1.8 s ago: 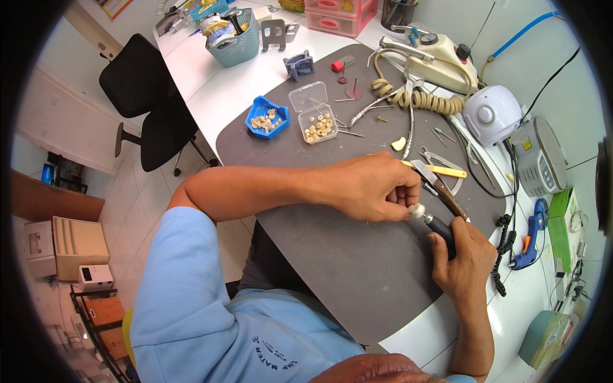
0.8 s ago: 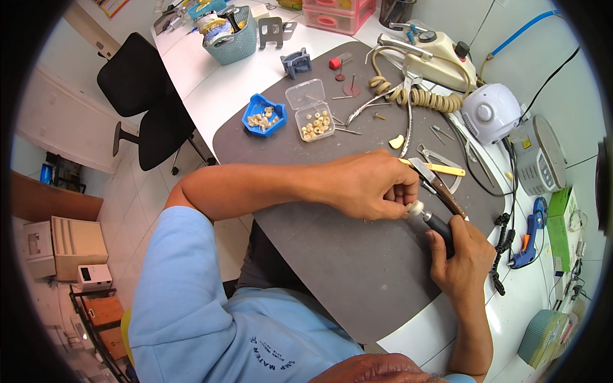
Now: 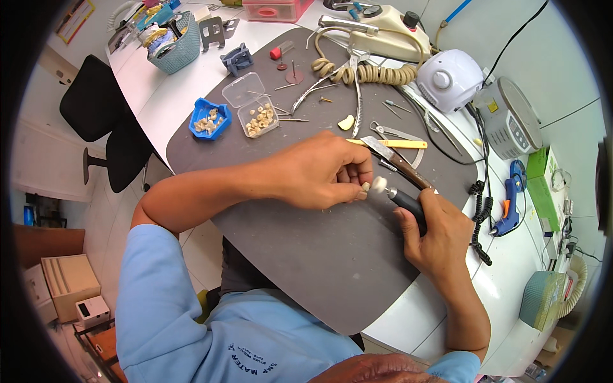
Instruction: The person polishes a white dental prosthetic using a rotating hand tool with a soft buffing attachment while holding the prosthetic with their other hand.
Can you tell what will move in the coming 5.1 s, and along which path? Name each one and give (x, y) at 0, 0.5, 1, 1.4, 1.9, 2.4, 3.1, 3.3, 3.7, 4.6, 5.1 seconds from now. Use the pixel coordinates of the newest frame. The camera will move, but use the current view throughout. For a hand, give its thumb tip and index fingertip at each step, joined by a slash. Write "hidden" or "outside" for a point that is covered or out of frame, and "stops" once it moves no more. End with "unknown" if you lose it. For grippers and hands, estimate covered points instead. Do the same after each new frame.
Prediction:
dark rotary handpiece with white buffing wheel: (408, 202) (403, 206) (406, 204) (407, 204) (406, 205) (403, 201) (398, 197) stops
left hand: (360, 194)/(359, 186) (362, 195)/(359, 189) (358, 199)/(356, 188) (360, 193)/(363, 186) (360, 189)/(370, 182) (370, 173)/(378, 163) (203, 126)/(203, 120) (210, 120)/(207, 114) (213, 121)/(210, 117) (211, 123)/(208, 113) (253, 118)/(252, 114)

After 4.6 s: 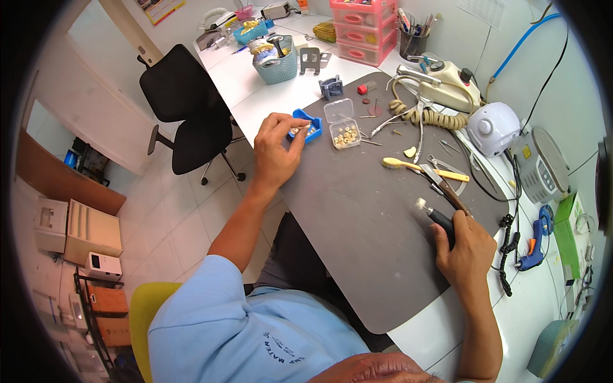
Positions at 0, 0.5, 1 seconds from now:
left hand: (304, 130)/(304, 122) (340, 134)/(339, 132) (351, 133)/(350, 129)

